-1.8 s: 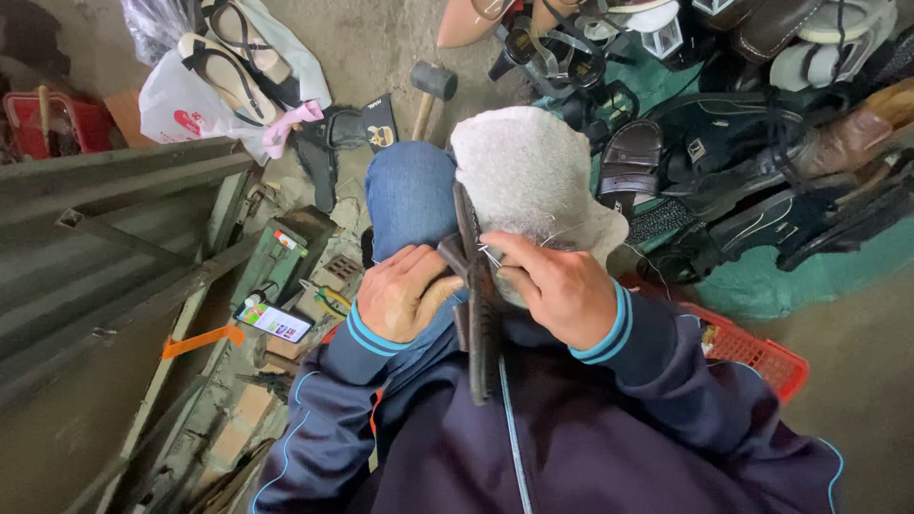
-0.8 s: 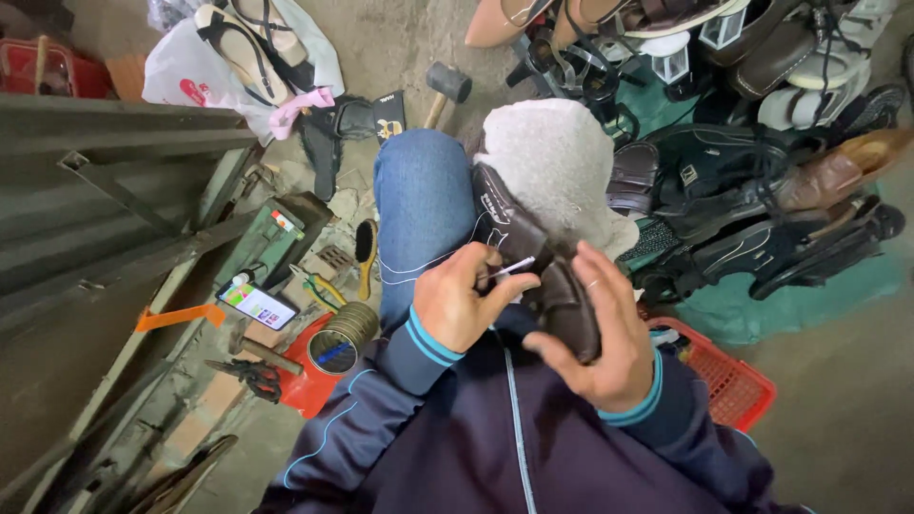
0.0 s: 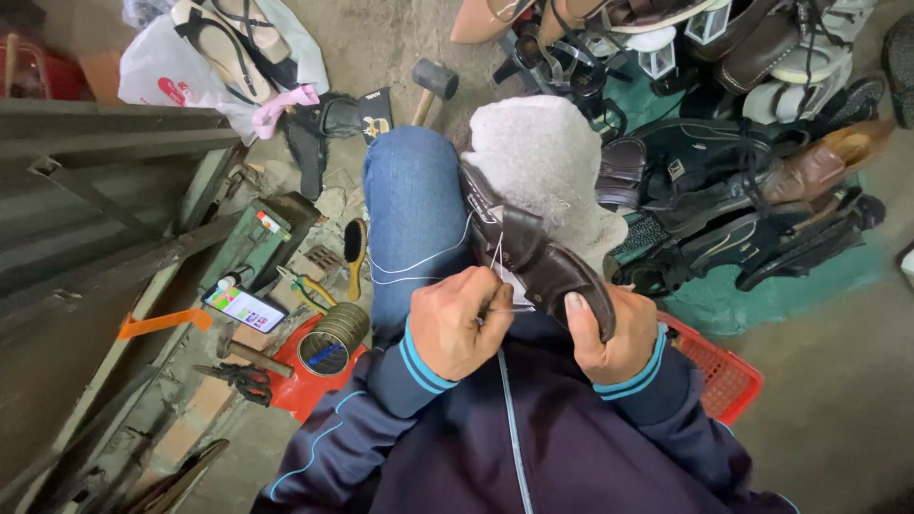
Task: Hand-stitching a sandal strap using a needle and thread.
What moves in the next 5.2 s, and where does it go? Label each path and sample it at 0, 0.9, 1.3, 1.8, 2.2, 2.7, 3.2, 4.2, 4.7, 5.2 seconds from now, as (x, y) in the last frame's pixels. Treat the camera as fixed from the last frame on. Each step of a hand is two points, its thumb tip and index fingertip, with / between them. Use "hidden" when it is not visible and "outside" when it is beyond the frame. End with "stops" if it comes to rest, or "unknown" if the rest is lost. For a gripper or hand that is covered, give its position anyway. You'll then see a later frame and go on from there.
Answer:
dark brown Nike slide sandal: (536, 250) (552, 242) (544, 233) (545, 230) (541, 232) (534, 239) (537, 239) (600, 233) (633, 211) (609, 188)
metal stitching awl: (514, 307) (462, 251) (478, 258) (497, 267) (512, 274) (528, 285) (528, 280) (511, 268) (305, 271) (237, 237)
white thread: (436, 257) (385, 275) (329, 286) (420, 238) (405, 254) (418, 261) (410, 256) (425, 259) (471, 203) (406, 193)
left hand: (506, 288)/(494, 310) (495, 238)/(493, 242) (123, 354)/(155, 361) (342, 244)/(330, 224) (486, 263)/(507, 227) (496, 267)/(509, 228) (491, 279)/(508, 225) (540, 266)/(535, 257) (340, 243)/(340, 226) (258, 210)/(260, 195)
right hand: (576, 288)/(586, 328) (583, 266)/(594, 287) (593, 275)/(603, 305) (600, 261)/(605, 291) (586, 277)/(598, 311) (817, 260)/(778, 304) (576, 351)/(599, 299) (654, 277)/(678, 251) (692, 263)/(723, 228) (669, 217)/(678, 192)

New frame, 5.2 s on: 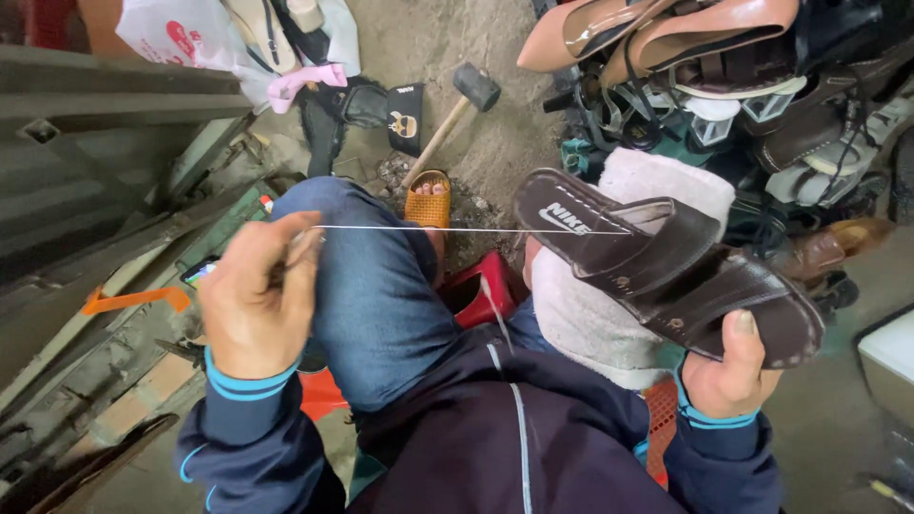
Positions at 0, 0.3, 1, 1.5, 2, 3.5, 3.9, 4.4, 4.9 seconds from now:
dark brown Nike slide sandal: (671, 267) (668, 280) (674, 312) (670, 306) (569, 325) (582, 307) (581, 308) (583, 308) (574, 310)
white thread: (457, 228) (475, 224) stops
left hand: (310, 239)/(315, 221) (406, 295)/(411, 243) (612, 346)/(650, 329) (618, 341)/(654, 321) (499, 324)/(552, 304) (519, 302)/(555, 284) (527, 297)/(561, 282) (519, 295)/(557, 280) (528, 291)/(560, 278)
right hand: (734, 316)/(744, 290) (756, 306)/(758, 272) (730, 337)/(731, 301) (724, 330)/(728, 295) (578, 393)/(606, 334) (582, 383)/(617, 332) (587, 385)/(614, 331) (591, 378)/(619, 329) (575, 376)/(616, 329)

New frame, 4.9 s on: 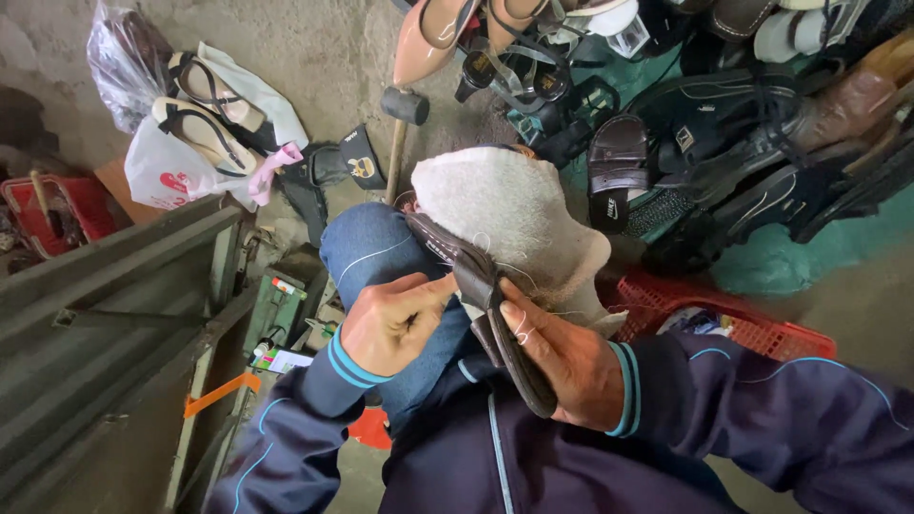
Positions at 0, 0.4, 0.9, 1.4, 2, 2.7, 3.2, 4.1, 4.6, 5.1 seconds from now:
dark brown Nike slide sandal: (486, 300) (461, 319) (443, 325) (448, 326) (438, 327) (439, 327) (491, 294) (532, 260) (526, 266) (518, 277)
metal stitching awl: hidden hidden (413, 330) (414, 319) (395, 326) (363, 368) (403, 356) (394, 354) (388, 352) hidden
white thread: (371, 254) (371, 254) (371, 254) (361, 258) (442, 316) (365, 340) (419, 320) (464, 278) (425, 337) (319, 350)
left hand: (437, 298)/(464, 273) (417, 308)/(429, 304) (412, 330)/(410, 326) (434, 328)/(406, 327) (415, 331)/(371, 348) (390, 344)/(398, 346) (423, 333)/(421, 342) (462, 275)/(458, 266) (430, 344)/(426, 346) (108, 489)/(110, 492)
right hand: (508, 363)/(512, 310) (509, 411)/(499, 331) (466, 288)/(463, 275) (474, 306)/(454, 287) (478, 318)/(452, 291) (488, 507)/(475, 484) (525, 379)/(513, 309) (626, 296)/(631, 335) (619, 306)/(623, 343) (598, 321)/(623, 351)

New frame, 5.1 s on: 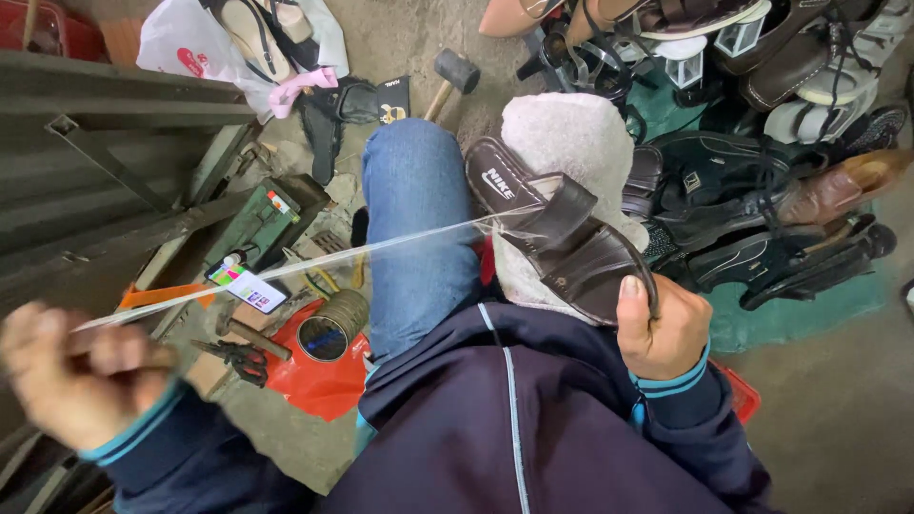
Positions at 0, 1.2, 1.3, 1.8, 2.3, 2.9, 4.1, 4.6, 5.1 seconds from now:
dark brown Nike slide sandal: (560, 233) (515, 265) (515, 265) (518, 264) (519, 268) (524, 257) (547, 243) stops
metal stitching awl: hidden (461, 262) (460, 257) (460, 257) (463, 268) (468, 284) hidden hidden hidden
white thread: (328, 258) (405, 214) (405, 214) (403, 215) (407, 216) (424, 240) stops
left hand: (65, 320)/(64, 326) (476, 262)/(481, 254) (472, 255)/(477, 249) (482, 254)/(490, 260) (477, 263)/(482, 275) (443, 328)/(451, 292) (480, 269)/(495, 249) (489, 272)/(505, 250) (493, 271)/(507, 247)
right hand: (633, 281)/(642, 319) (611, 244)/(624, 223) (556, 257)/(564, 226) (536, 395)/(547, 247) (528, 391)/(578, 349) (548, 346)/(544, 289) (610, 286)/(585, 259) (613, 288)/(589, 258) (602, 285)/(588, 250)

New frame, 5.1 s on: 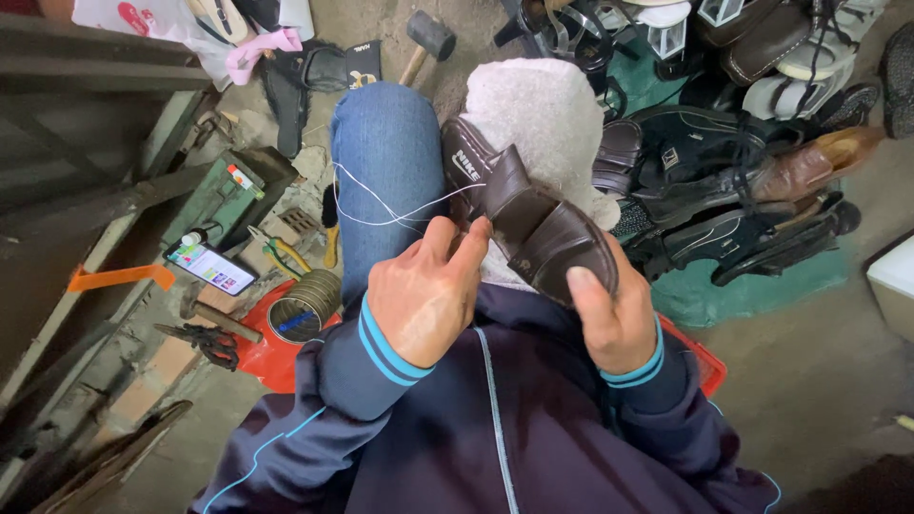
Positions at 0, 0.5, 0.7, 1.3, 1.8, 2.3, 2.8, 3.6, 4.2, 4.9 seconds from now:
dark brown Nike slide sandal: (526, 214) (520, 216) (518, 217) (517, 218) (487, 225) (496, 222) (497, 223) (454, 231) (461, 224) (452, 231)
metal stitching awl: hidden hidden hidden hidden (456, 214) (469, 212) (470, 211) (432, 212) (431, 215) (427, 223)
white thread: (396, 218) (396, 218) (396, 218) (396, 218) (396, 218) (396, 218) (396, 218) (396, 218) (371, 178) (472, 223)
left hand: (469, 253)/(484, 226) (456, 254)/(474, 230) (457, 251)/(474, 231) (447, 247)/(466, 231) (432, 224)/(441, 212) (453, 219)/(461, 208) (461, 217)/(474, 204) (444, 220)/(405, 224) (442, 221)/(438, 173) (443, 249)/(415, 191)
right hand: (582, 266)/(568, 229) (564, 260)/(552, 207) (554, 265)/(547, 207) (553, 269)/(549, 200) (504, 304)/(521, 215) (517, 294)/(535, 210) (522, 290)/(532, 210) (501, 192)/(501, 179) (521, 236)/(508, 236) (504, 225)/(489, 182)

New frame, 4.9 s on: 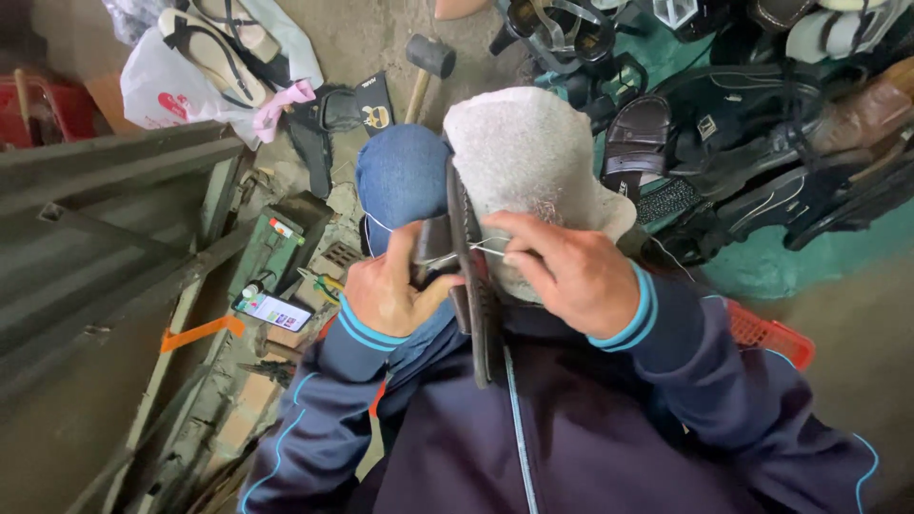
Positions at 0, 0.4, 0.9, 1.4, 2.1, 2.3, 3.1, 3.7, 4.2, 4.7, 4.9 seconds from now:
dark brown Nike slide sandal: (466, 264) (459, 272) (471, 272) (447, 288) (496, 269) (500, 269) (499, 266) (506, 249) (517, 240) stops
metal stitching awl: (440, 261) (428, 273) (385, 321) (393, 338) (456, 306) (477, 295) (488, 297) (492, 271) (274, 387) (451, 299) (508, 324)
white thread: (488, 247) (474, 252) (422, 284) (399, 286) (405, 295) (425, 281) (412, 282) (412, 259) (385, 298) (431, 271) (411, 296)
left hand: (459, 285)/(424, 232) (458, 289)/(394, 265) (412, 324)/(383, 318) (421, 315)/(427, 306) (463, 339)/(453, 366) (471, 294)/(457, 314) (464, 288)/(472, 264) (488, 268)/(483, 272) (273, 360)/(280, 370) (442, 296)/(427, 268) (486, 310)/(497, 277)
right hand: (512, 255)/(489, 218) (493, 264)/(467, 225) (523, 304)/(503, 300) (450, 422)/(460, 304) (512, 381)/(556, 334) (516, 364)/(546, 344) (533, 345)/(533, 338) (546, 324)/(553, 315) (567, 315)/(582, 305) (561, 324)/(585, 311) (557, 336)/(600, 316)

